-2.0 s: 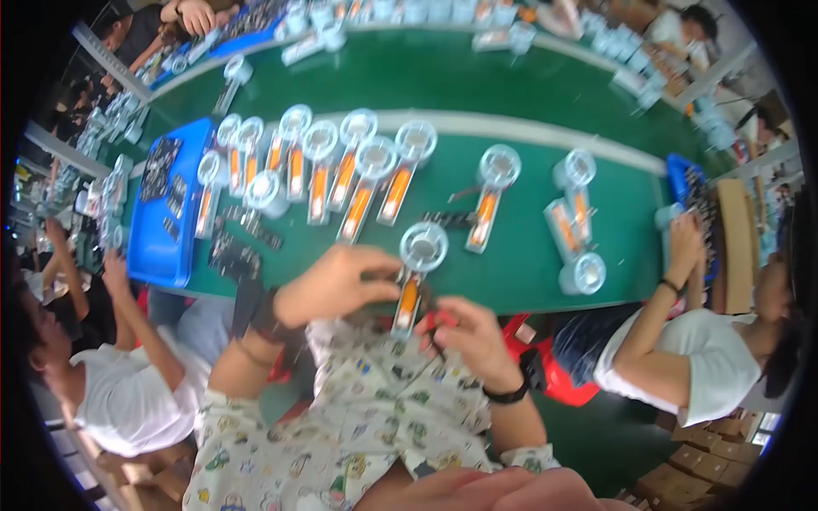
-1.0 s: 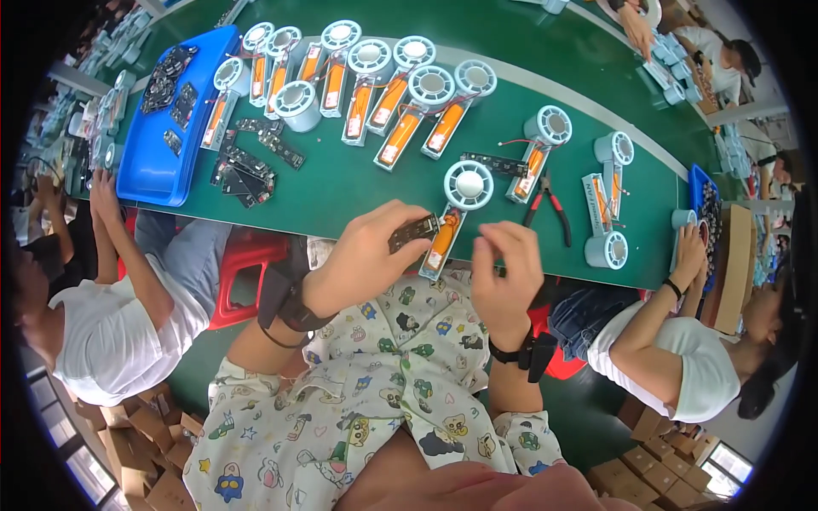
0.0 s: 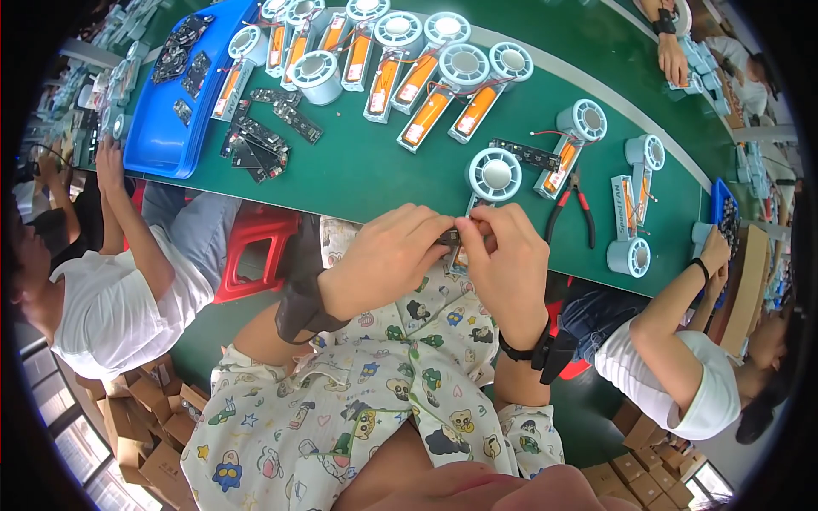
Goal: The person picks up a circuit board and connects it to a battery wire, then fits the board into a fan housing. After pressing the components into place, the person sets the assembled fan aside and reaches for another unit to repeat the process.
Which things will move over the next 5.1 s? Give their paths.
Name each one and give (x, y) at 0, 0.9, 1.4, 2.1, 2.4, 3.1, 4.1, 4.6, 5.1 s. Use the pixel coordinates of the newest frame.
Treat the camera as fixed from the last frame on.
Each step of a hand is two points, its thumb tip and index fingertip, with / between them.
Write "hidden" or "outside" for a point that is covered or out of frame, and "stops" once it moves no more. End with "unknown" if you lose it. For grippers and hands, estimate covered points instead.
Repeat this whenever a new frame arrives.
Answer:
black circuit board: (446, 238) (462, 239) (452, 219) (438, 221) (443, 247) (456, 229) (453, 219) (450, 224) (449, 227)
left hand: (439, 251)/(448, 225) (447, 248)/(463, 221) (456, 234)/(463, 209) (443, 238)/(451, 204) (449, 265)/(457, 230) (462, 253)/(466, 210) (456, 240)/(465, 204) (463, 240)/(472, 205) (458, 250)/(468, 211)
right hand: (474, 216)/(478, 213) (495, 229)/(493, 204) (475, 236)/(483, 221) (491, 219)/(503, 212) (483, 223)/(497, 215) (509, 217)/(518, 204) (486, 226)/(492, 215) (479, 229)/(487, 222) (482, 234)/(488, 229)

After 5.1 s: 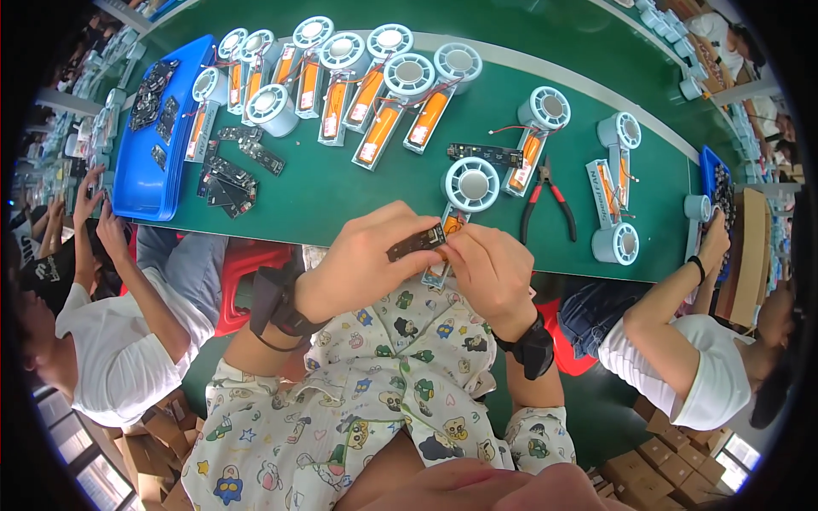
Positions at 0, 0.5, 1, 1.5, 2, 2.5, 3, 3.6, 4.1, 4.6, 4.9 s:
black circuit board: (417, 241) (407, 223) (407, 223) (416, 237) (407, 230) (418, 236) (419, 236) (420, 237) (417, 236) (419, 246) (412, 232)
left hand: (429, 262)/(434, 222) (419, 234)/(420, 202) (421, 240)/(426, 207) (428, 255)/(430, 223) (423, 247)/(424, 215) (431, 255)/(435, 222) (429, 253)/(434, 225) (429, 257)/(432, 227) (434, 258)/(438, 239) (431, 263)/(432, 248) (434, 250)/(433, 221)
right hand: (453, 244)/(455, 238) (456, 250)/(460, 238) (482, 236)/(487, 219) (448, 243)/(457, 230) (466, 244)/(488, 230) (451, 242)/(463, 255) (449, 243)/(459, 258) (449, 244)/(458, 256) (446, 250)/(458, 250) (439, 257)/(443, 245) (450, 241)/(454, 227)

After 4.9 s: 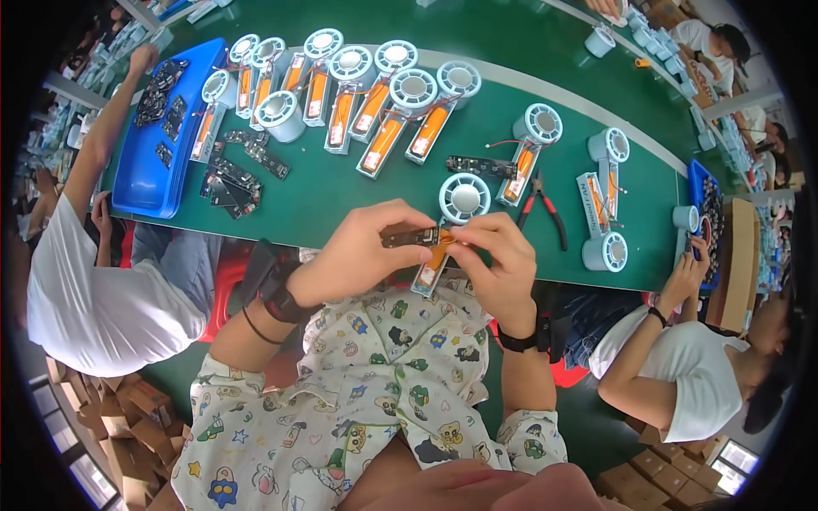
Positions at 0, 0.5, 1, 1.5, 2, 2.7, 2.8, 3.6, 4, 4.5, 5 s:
black circuit board: (410, 238) (409, 243) (412, 245) (412, 248) (415, 252) (430, 248) (431, 250) (432, 250) (438, 249) (429, 254) (438, 252)
left hand: (431, 255)/(430, 228) (414, 253)/(426, 223) (417, 259)/(433, 229) (422, 264)/(434, 231) (424, 267)/(438, 236) (437, 265)/(449, 236) (436, 264)/(448, 235) (426, 260)/(445, 236) (428, 260)/(445, 236) (432, 265)/(440, 237) (447, 269)/(444, 246)
right hand: (446, 248)/(450, 233) (453, 249)/(460, 234) (453, 251)/(453, 236) (453, 252)/(454, 235) (451, 254)/(455, 241) (465, 252)/(467, 241) (465, 251)/(467, 241) (455, 260)/(463, 243) (457, 256)/(461, 242) (459, 256)/(461, 240) (450, 254)/(452, 239)

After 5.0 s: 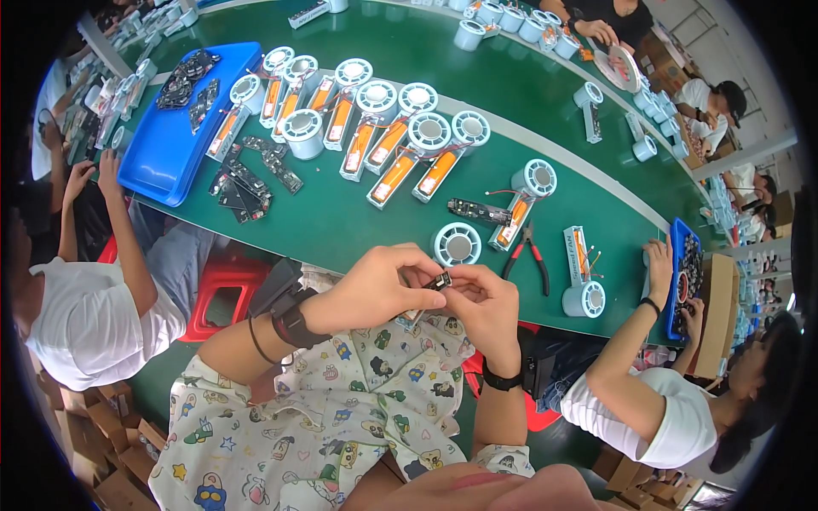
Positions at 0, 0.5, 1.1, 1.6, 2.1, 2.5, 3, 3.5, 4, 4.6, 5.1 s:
light blue fan housing with orange battery: (442, 268) (443, 264) (434, 272) (436, 266) (438, 268) (441, 267) (441, 271) (456, 249) (382, 30) (303, 17) (303, 17)
black circuit board: (432, 285) (426, 276) (408, 297) (413, 290) (423, 294) (430, 296) (434, 297) (435, 285) (373, 41) (296, 23) (296, 23)
left hand: (439, 301)/(438, 279) (436, 295)/(430, 274) (435, 291)/(426, 273) (434, 287)/(424, 272) (429, 280)/(428, 271) (430, 283)/(430, 272) (438, 281)/(429, 264) (454, 266)/(462, 240) (389, 28)/(384, 35) (333, 11)/(326, 2) (431, 2)/outside
right hand: (442, 288)/(445, 274) (449, 278)/(453, 266) (446, 280)/(449, 269) (449, 290)/(449, 274) (446, 293)/(448, 279) (450, 297)/(451, 272) (447, 283)/(457, 265) (459, 291)/(480, 271) (428, 278)/(428, 263) (406, 288)/(408, 273) (404, 281)/(404, 273)

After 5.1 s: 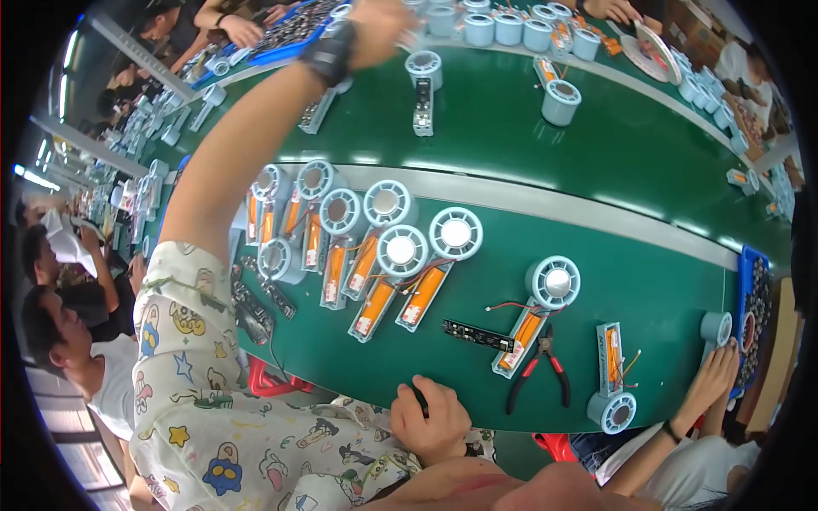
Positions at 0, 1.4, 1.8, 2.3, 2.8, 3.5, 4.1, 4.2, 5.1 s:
light blue fan housing with orange battery: (537, 313) (537, 313) (537, 313) (537, 313) (547, 327) (520, 334) (533, 322) (537, 319) (553, 299)
black circuit board: (479, 336) (479, 336) (479, 336) (479, 336) (505, 349) (554, 361) hidden hidden hidden
light blue fan housing with orange battery: hidden (520, 211) (497, 230) (407, 390) (428, 341) (410, 345) stops
light blue fan housing with orange battery: hidden (562, 168) (569, 184) (526, 224) stops
left hand: (402, 41)/(409, 30) (559, 222)/(534, 212) (553, 242)/(529, 221) (405, 426)/(410, 421) (423, 376)/(446, 366) (478, 440)/(496, 439) (474, 409)/(489, 402) (477, 404)/(489, 390) (478, 396)/(486, 369)
right hand: (408, 393)/(404, 389) (411, 383)/(405, 378) (413, 379)/(407, 376) (504, 367)/(517, 356) (523, 362)/(541, 340) (516, 370)/(524, 360) (518, 359)/(522, 339) (525, 358)/(523, 338) (540, 318)/(541, 312)

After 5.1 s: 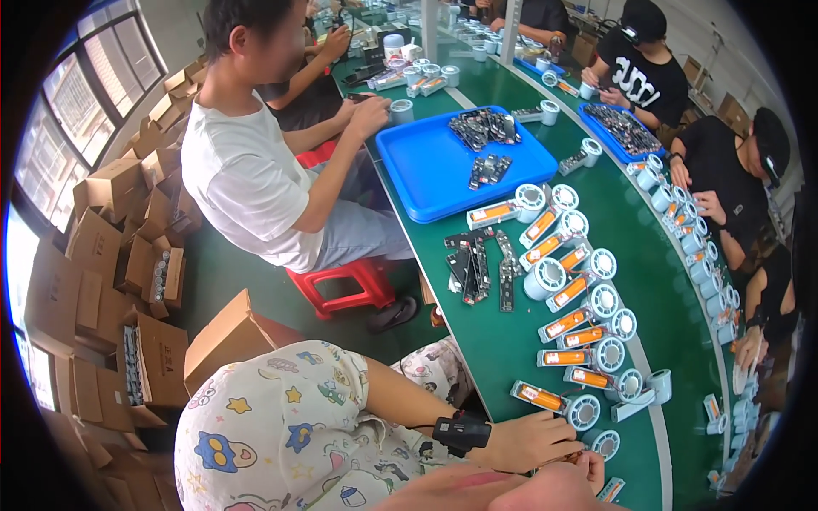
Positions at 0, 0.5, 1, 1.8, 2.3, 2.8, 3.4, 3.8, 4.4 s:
light blue fan housing with orange battery: (593, 447) (584, 444) (573, 453) stops
left hand: (553, 461)/(578, 449) (559, 464)/(587, 453) (544, 452)/(574, 445) (543, 454)/(571, 448) (540, 458)/(569, 452) (545, 462)/(573, 455) (541, 458)/(574, 452) (539, 460)/(570, 455) (540, 464)/(568, 464)
right hand: (579, 451)/(579, 448) (583, 459)/(578, 454) (560, 460)/(560, 455) (565, 461)/(568, 456) (557, 464)/(566, 457) (561, 465)/(556, 459) (559, 464)/(562, 457) (554, 468)/(560, 462) (549, 473)/(554, 467)

